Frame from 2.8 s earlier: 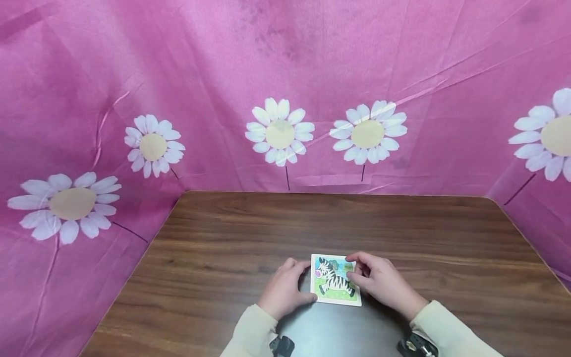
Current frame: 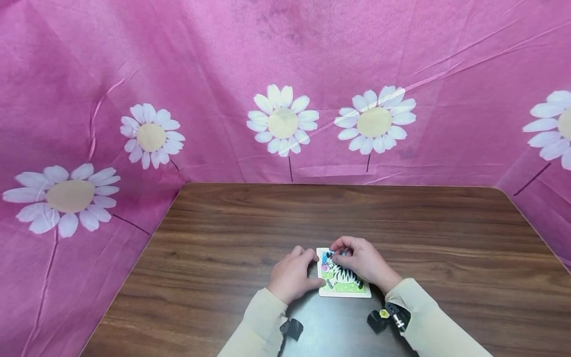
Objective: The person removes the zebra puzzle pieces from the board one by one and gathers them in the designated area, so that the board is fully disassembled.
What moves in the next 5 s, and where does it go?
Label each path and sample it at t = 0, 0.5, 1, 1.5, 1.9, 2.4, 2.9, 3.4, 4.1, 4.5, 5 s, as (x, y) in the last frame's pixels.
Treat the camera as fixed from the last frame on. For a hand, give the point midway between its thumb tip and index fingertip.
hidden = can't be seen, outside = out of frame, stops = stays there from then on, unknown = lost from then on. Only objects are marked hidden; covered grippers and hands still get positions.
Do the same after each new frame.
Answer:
blue corner puzzle piece with zebra ear: (328, 258) (329, 253) (341, 252) (361, 249) (372, 247) (381, 246) (384, 245) stops
right hand: (339, 257) (340, 253) (352, 249) (372, 245) (383, 243) (392, 243) (397, 239) (396, 246) (393, 241) (381, 241) (353, 255)

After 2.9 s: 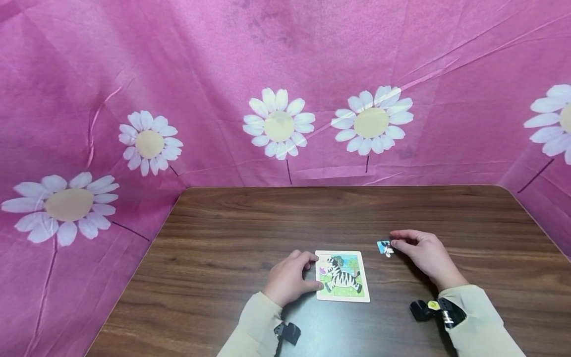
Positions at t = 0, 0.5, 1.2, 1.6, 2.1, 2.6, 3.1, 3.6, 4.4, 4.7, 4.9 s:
right hand: (398, 241) (397, 247) (394, 242) (382, 243) (353, 258) (338, 265) (339, 267) (338, 267) (348, 266) stops

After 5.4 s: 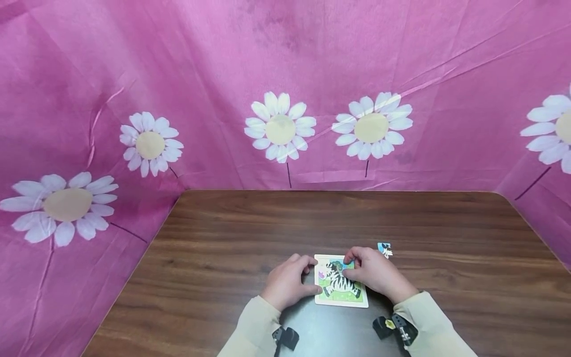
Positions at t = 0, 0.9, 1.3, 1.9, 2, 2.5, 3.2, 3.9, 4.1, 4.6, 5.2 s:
blue puzzle piece with dark green tree: (339, 266) (339, 270) (338, 271) (354, 266) (357, 265) (378, 255) (396, 247) (406, 249) stops
right hand: (351, 272) (348, 275) (348, 275) (366, 268) (370, 266) (389, 258) (409, 252) (420, 254) stops

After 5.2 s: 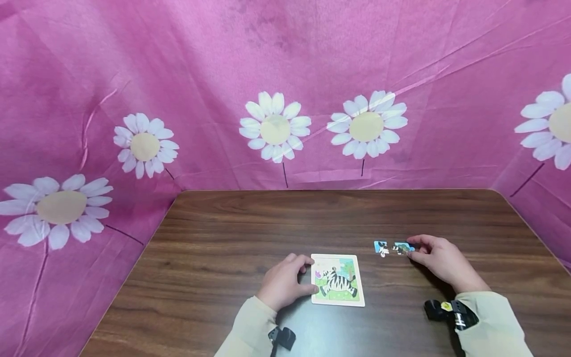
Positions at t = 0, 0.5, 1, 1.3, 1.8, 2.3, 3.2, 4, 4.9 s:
light green and blue corner puzzle piece: (347, 265) (347, 265) (347, 265) (347, 265) (347, 265) (346, 267) (345, 264) (348, 269) (372, 261)
right hand: (417, 250) (408, 246) (381, 257) (368, 262) (348, 273) (350, 275) (353, 268) (357, 274) (386, 264)

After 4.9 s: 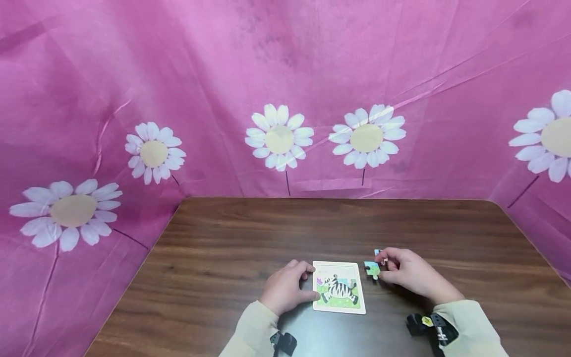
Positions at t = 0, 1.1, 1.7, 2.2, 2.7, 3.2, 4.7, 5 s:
light green and blue corner puzzle piece: (372, 269) (411, 257) (425, 259) (426, 258) (425, 258) hidden (425, 258) (425, 258)
right hand: (386, 272) (426, 260) (439, 260) (442, 261) (438, 252) (411, 249) (336, 284) (337, 283)

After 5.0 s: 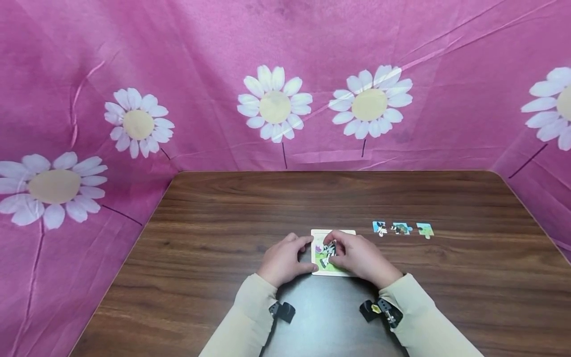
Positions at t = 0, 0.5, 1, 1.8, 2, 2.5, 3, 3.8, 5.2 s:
puzzle piece with pink zebra muzzle: (322, 249) (322, 249) (321, 249) (335, 250) (343, 250) (354, 250) (376, 250) (385, 249) hidden
right hand: (335, 255) (336, 251) (334, 253) (348, 252) (355, 251) (367, 252) (392, 251) (400, 247) (350, 253)

